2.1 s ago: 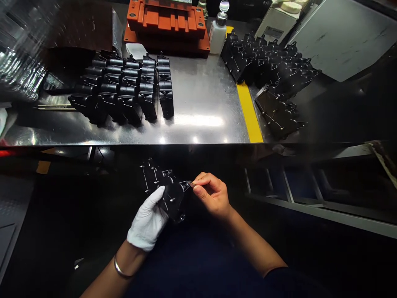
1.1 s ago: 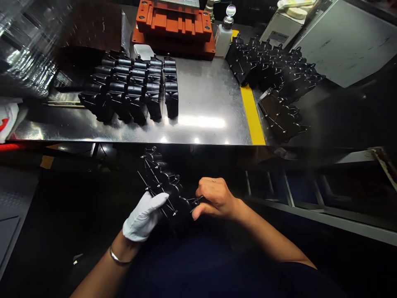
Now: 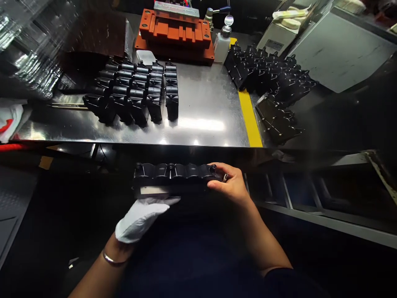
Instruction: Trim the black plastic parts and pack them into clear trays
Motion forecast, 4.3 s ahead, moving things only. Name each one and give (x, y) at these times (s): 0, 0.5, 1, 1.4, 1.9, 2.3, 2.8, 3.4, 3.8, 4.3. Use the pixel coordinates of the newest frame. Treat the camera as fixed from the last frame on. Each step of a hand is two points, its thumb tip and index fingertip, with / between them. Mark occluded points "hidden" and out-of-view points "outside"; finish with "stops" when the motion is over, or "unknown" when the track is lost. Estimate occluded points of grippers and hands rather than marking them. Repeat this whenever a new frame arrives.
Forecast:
black plastic housing: (175, 180) (173, 185) (170, 197) (165, 191) (164, 190) (169, 191) (175, 195) (170, 193) (164, 192) (162, 193)
slim metal trimming knife: (223, 177) (212, 180) (199, 200) (197, 200) (196, 201) (209, 183) (219, 170) (219, 179) (197, 184) (196, 184)
left hand: (171, 203)/(172, 196) (175, 187)/(173, 185) (173, 209)/(174, 208) (170, 200)/(176, 185) (170, 201)/(176, 184) (169, 192)/(170, 187) (168, 193)/(180, 182) (166, 193)/(168, 185) (164, 196)/(169, 183) (168, 196)/(173, 192)
right hand: (206, 187)/(202, 171) (198, 181)/(199, 188) (199, 219)/(202, 206) (189, 213)/(205, 201) (190, 214)/(206, 202) (196, 188)/(201, 192) (195, 182)/(202, 182) (207, 185)/(204, 197) (194, 187)/(190, 193) (194, 187)/(188, 187)

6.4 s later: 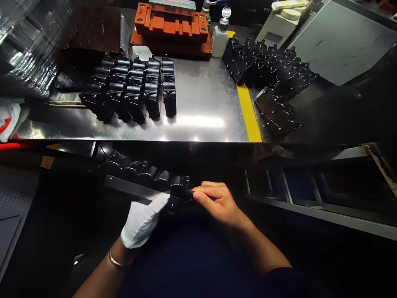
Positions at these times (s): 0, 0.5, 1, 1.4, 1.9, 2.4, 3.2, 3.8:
black plastic housing: hidden hidden (150, 182) (154, 181) (166, 183) (167, 184) (179, 185) (181, 210)
slim metal trimming knife: (197, 192) (197, 185) (216, 184) (214, 192) (219, 179) (217, 182) (204, 189) (202, 195)
right hand: (194, 192)/(189, 199) (194, 185)/(190, 190) (197, 181)/(197, 189) (192, 199)/(201, 208) (194, 195)/(203, 197) (195, 204)/(207, 204) (184, 196)/(183, 174) (190, 192)/(187, 194)

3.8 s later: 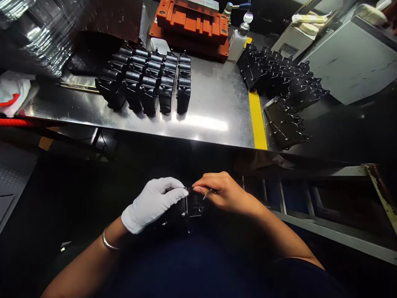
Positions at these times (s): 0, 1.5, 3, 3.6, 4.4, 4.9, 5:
black plastic housing: (185, 207) (183, 204) (181, 201) (183, 196) (182, 197) (183, 198) (185, 200)
slim metal trimming knife: (207, 194) (199, 193) (203, 192) (211, 187) (213, 186) (213, 190) (215, 196)
left hand: (186, 191)/(184, 196) (183, 186)/(178, 191) (182, 179)/(178, 186) (180, 173)/(177, 183) (180, 175)/(175, 185) (184, 175)/(179, 185) (186, 175)/(180, 183)
right hand: (195, 190)/(192, 191) (202, 193)/(201, 204) (192, 208)/(205, 200) (193, 200)/(203, 195) (194, 201)/(207, 195) (197, 205)/(210, 203) (202, 213)/(211, 210)

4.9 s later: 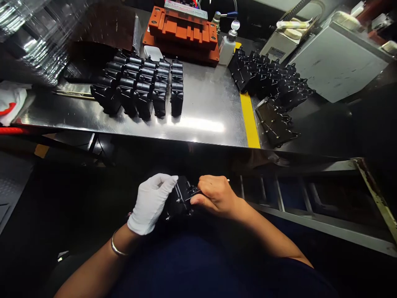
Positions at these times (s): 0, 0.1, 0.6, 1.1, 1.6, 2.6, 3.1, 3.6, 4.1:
black plastic housing: (180, 199) (182, 200) (177, 193) (175, 196) (179, 194) (178, 178) (204, 98) (190, 81) (190, 81)
black plastic housing: (239, 72) (239, 72) (239, 72) (239, 72) (239, 72) (239, 72) (239, 72) (242, 71) (189, 145)
slim metal trimming knife: (207, 189) (209, 194) (211, 181) (210, 184) (201, 189) (211, 188) (224, 97) (261, 87) (212, 168)
left hand: (179, 176)/(175, 185) (180, 175)/(176, 184) (177, 165)/(177, 182) (175, 168)/(172, 184) (174, 173)/(171, 182) (164, 153)/(169, 165) (182, 164)/(182, 162) (170, 167)/(170, 168) (187, 151)/(187, 148)
right hand: (191, 203)/(205, 201) (196, 210)/(206, 208) (198, 179)/(196, 183) (195, 186)/(194, 193) (195, 192)/(206, 205) (179, 207)/(188, 185) (202, 94)/(210, 91) (243, 77)/(249, 77) (203, 165)/(205, 161)

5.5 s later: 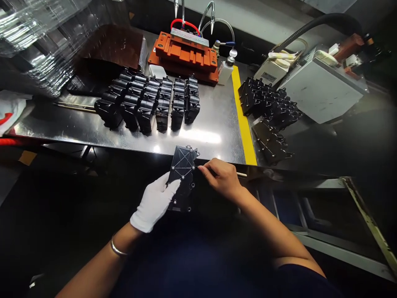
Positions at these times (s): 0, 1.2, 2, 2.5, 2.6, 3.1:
slim metal trimming knife: (222, 171) (224, 174) (222, 180) (225, 174) (223, 169) (226, 170)

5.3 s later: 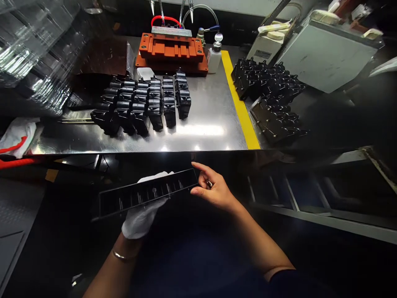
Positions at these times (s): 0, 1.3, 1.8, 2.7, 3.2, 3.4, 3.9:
black plastic housing: (148, 194) (114, 177) (135, 181) (176, 202) (162, 225) (164, 232) (174, 209)
slim metal trimming knife: (209, 184) (200, 189) (200, 176) (206, 159) (219, 173) (218, 171) (204, 173)
left hand: (163, 193)/(167, 189) (137, 173)/(130, 167) (154, 188)/(143, 168) (181, 206)/(182, 184) (165, 215)/(180, 201) (169, 226)/(185, 210) (178, 205)/(184, 194)
right hand: (189, 188)/(188, 170) (197, 184)/(194, 183) (194, 176)/(191, 177) (199, 161)/(197, 163) (204, 190)/(202, 189) (203, 191)/(200, 188) (196, 171)/(192, 177)

